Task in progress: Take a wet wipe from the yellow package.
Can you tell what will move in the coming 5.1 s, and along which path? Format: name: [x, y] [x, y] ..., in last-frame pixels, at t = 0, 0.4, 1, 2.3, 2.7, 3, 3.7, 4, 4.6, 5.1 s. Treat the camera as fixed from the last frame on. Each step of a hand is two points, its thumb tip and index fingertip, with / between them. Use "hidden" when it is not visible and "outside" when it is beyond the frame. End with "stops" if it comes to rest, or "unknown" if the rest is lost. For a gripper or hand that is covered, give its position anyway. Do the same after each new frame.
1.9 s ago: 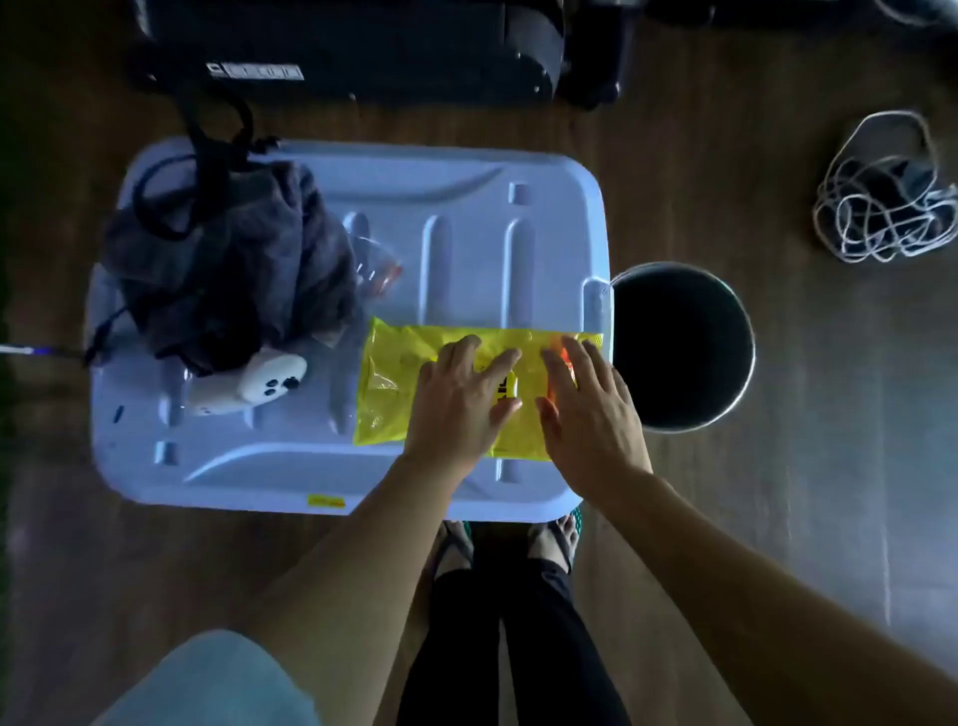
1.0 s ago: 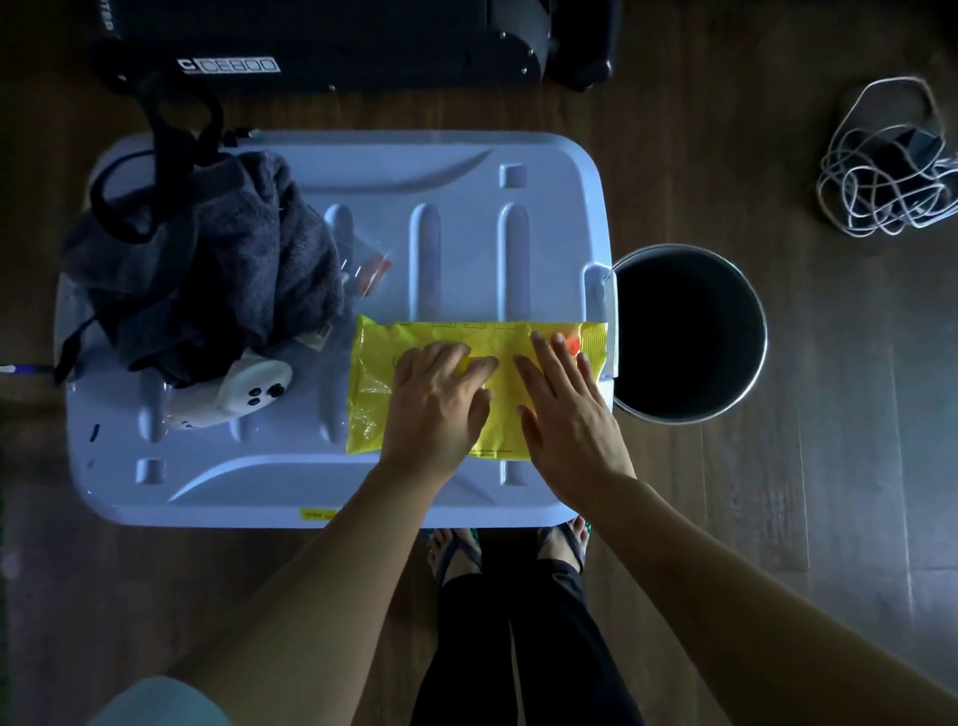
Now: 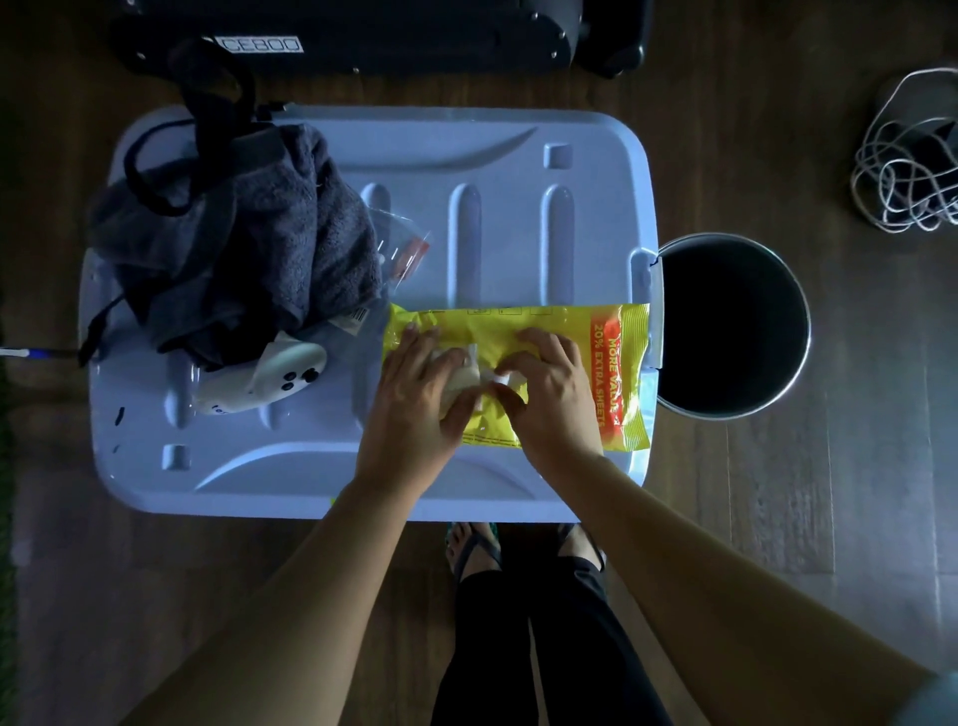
white wet wipe: [493, 380] [490, 376] [530, 348] [602, 349] [600, 347] [601, 344] [594, 350] [594, 355] outside hidden
left hand: [478, 385]/[463, 362] [466, 391]/[458, 359] [459, 399]/[460, 361] [544, 420]/[547, 377] [545, 413]/[549, 376] [544, 409]/[553, 378] [561, 388]/[550, 372] [596, 343]/[592, 280] outside unknown
right hand: [490, 388]/[501, 379] [490, 375]/[500, 367] [569, 358]/[560, 320] [634, 358]/[630, 341] [630, 353]/[630, 331] [628, 351]/[628, 321] [624, 361]/[622, 330] [631, 353]/[620, 331] outside unknown

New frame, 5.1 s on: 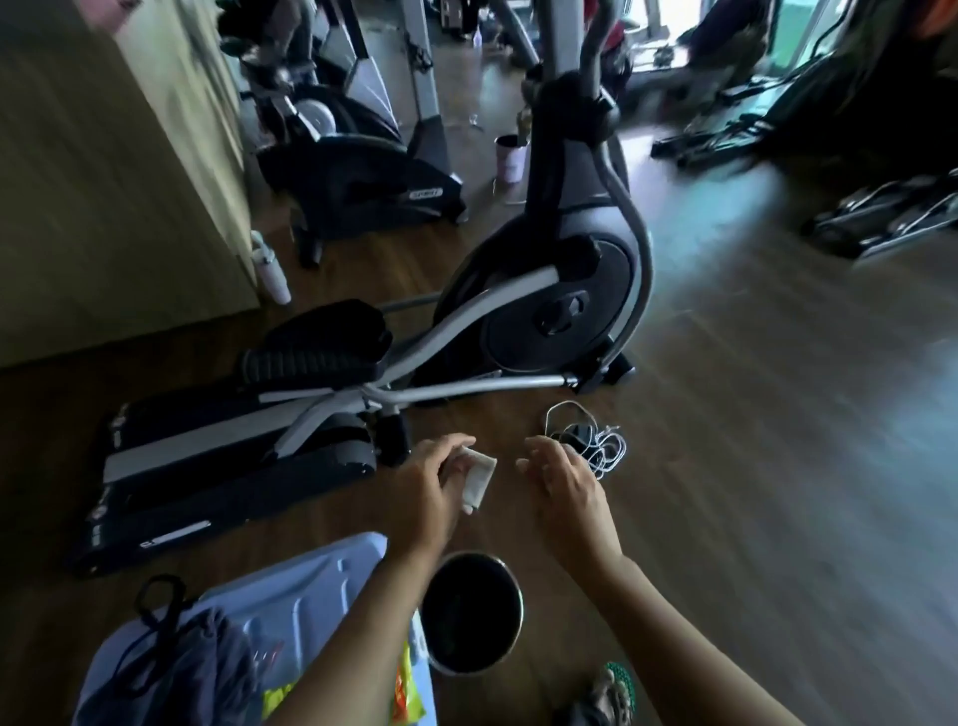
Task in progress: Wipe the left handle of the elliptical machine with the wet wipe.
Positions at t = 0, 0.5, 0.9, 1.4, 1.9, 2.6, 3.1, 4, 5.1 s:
white wet wipe: [473, 476] [613, 238] outside outside outside outside outside outside outside
left hand: [462, 464]/[472, 442] [606, 215]/[604, 208] outside outside outside outside outside outside outside
right hand: [522, 464]/[526, 446] [657, 232]/[658, 221] outside outside outside outside outside outside outside

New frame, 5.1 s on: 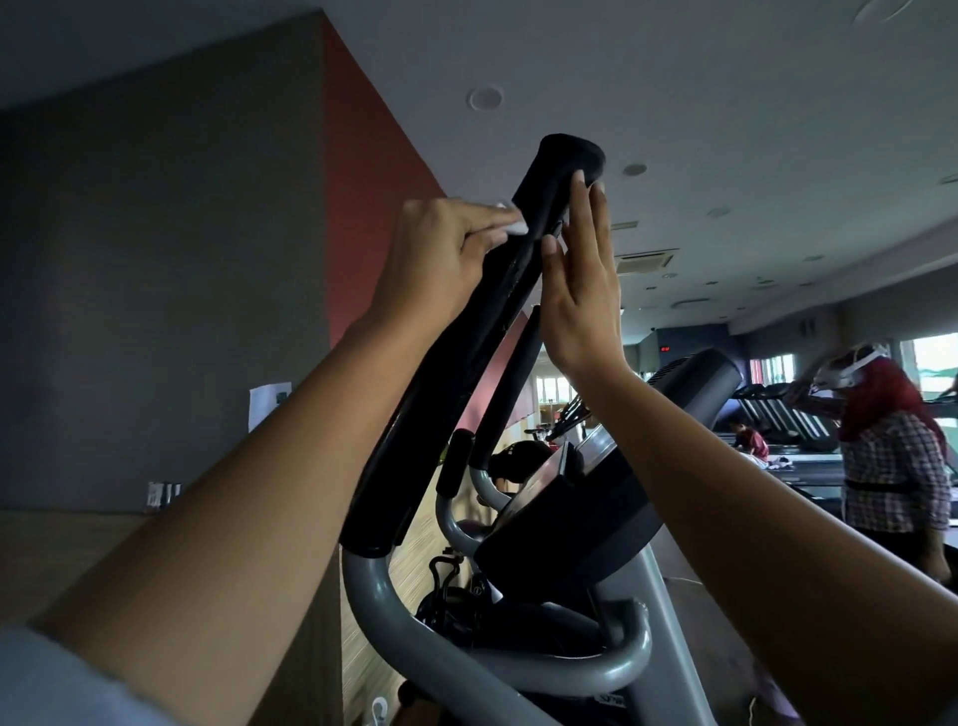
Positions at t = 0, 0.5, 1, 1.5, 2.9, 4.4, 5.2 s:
white wet wipe: [512, 223] [509, 233] [507, 243] [514, 244] [454, 313] [461, 340] [460, 339]
left hand: [498, 226]/[517, 204] [495, 243]/[519, 231] [497, 259]/[513, 247] [513, 264]/[520, 250] [438, 326]/[454, 308] [457, 363]/[463, 339] [463, 368]/[466, 344]
right hand: [551, 230]/[584, 172] [556, 240]/[572, 177] [548, 238]/[579, 180] [559, 237]/[589, 183] [529, 268]/[567, 214] [509, 308]/[552, 249] [511, 319]/[548, 256]

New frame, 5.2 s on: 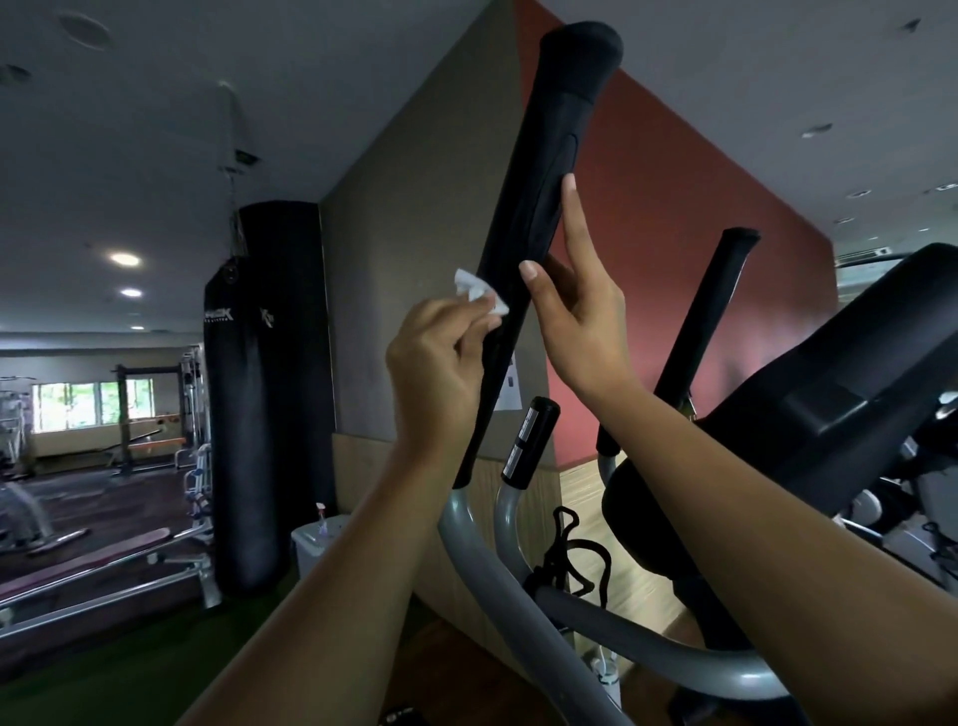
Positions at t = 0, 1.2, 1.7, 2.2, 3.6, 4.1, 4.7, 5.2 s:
white wet wipe: [479, 292] [476, 288] [477, 338] [475, 358] [444, 377] [436, 362] [480, 260] [520, 142]
left hand: [487, 320]/[486, 296] [479, 299]/[477, 280] [485, 359]/[484, 332] [488, 387]/[488, 361] [446, 369]/[445, 355] [438, 346]/[442, 330] [474, 250]/[485, 242] [514, 135]/[523, 128]
right hand: [531, 263]/[573, 180] [518, 293]/[563, 212] [515, 313]/[557, 231] [514, 312]/[554, 232] [487, 363]/[547, 296] [476, 359]/[532, 290] [486, 290]/[534, 219] [494, 233]/[538, 150]

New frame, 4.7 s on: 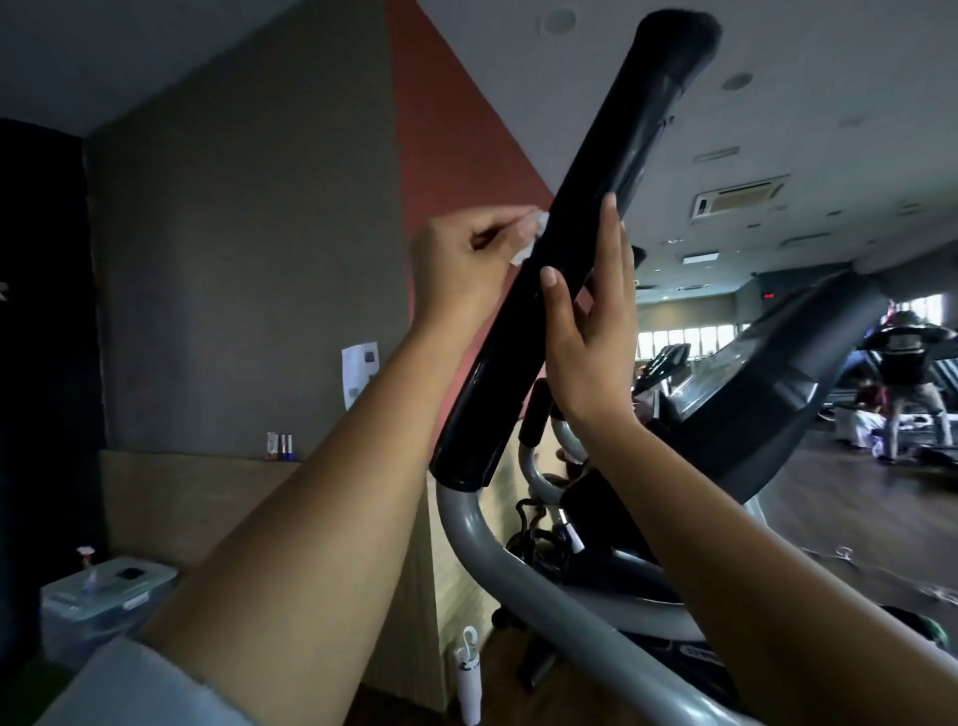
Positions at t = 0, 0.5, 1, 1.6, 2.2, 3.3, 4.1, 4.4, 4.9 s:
white wet wipe: [530, 235] [584, 117] [573, 126] [566, 172] [525, 255] [458, 373] [434, 435] [448, 458] [435, 414]
left hand: [530, 222]/[536, 216] [582, 108]/[589, 103] [575, 111]/[580, 105] [558, 170]/[564, 156] [523, 256]/[531, 236] [458, 367]/[461, 345] [427, 455]/[437, 434] [444, 488]/[450, 464] [428, 442]/[427, 407]
right hand: [553, 267]/[613, 200] [576, 206]/[643, 128] [586, 201]/[641, 131] [571, 219]/[623, 145] [549, 280]/[591, 216] [499, 376]/[570, 304] [488, 408]/[548, 340] [496, 407]/[546, 341] [506, 390]/[564, 321]

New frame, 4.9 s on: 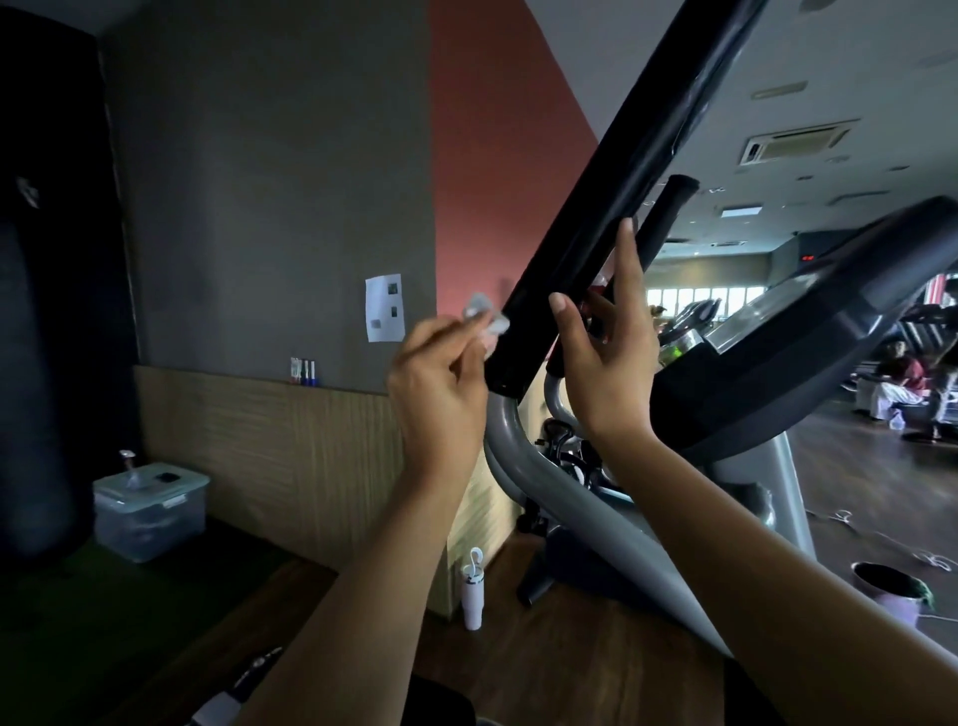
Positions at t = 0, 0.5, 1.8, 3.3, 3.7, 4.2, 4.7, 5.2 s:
white wet wipe: [485, 314] [536, 257] [541, 241] [515, 269] [512, 265] [557, 186] [640, 59] [630, 80]
left hand: [476, 342]/[478, 307] [522, 263]/[529, 233] [529, 265]/[541, 238] [507, 280]/[508, 259] [503, 262]/[512, 250] [562, 181]/[579, 155] [639, 52]/[642, 40] [626, 87]/[632, 68]
right hand: [560, 293]/[628, 224] [599, 257]/[661, 188] [610, 233]/[666, 162] [579, 264]/[650, 185] [587, 241]/[671, 162] [601, 212]/[691, 129] [632, 143]/[723, 46] [623, 148]/[704, 56]

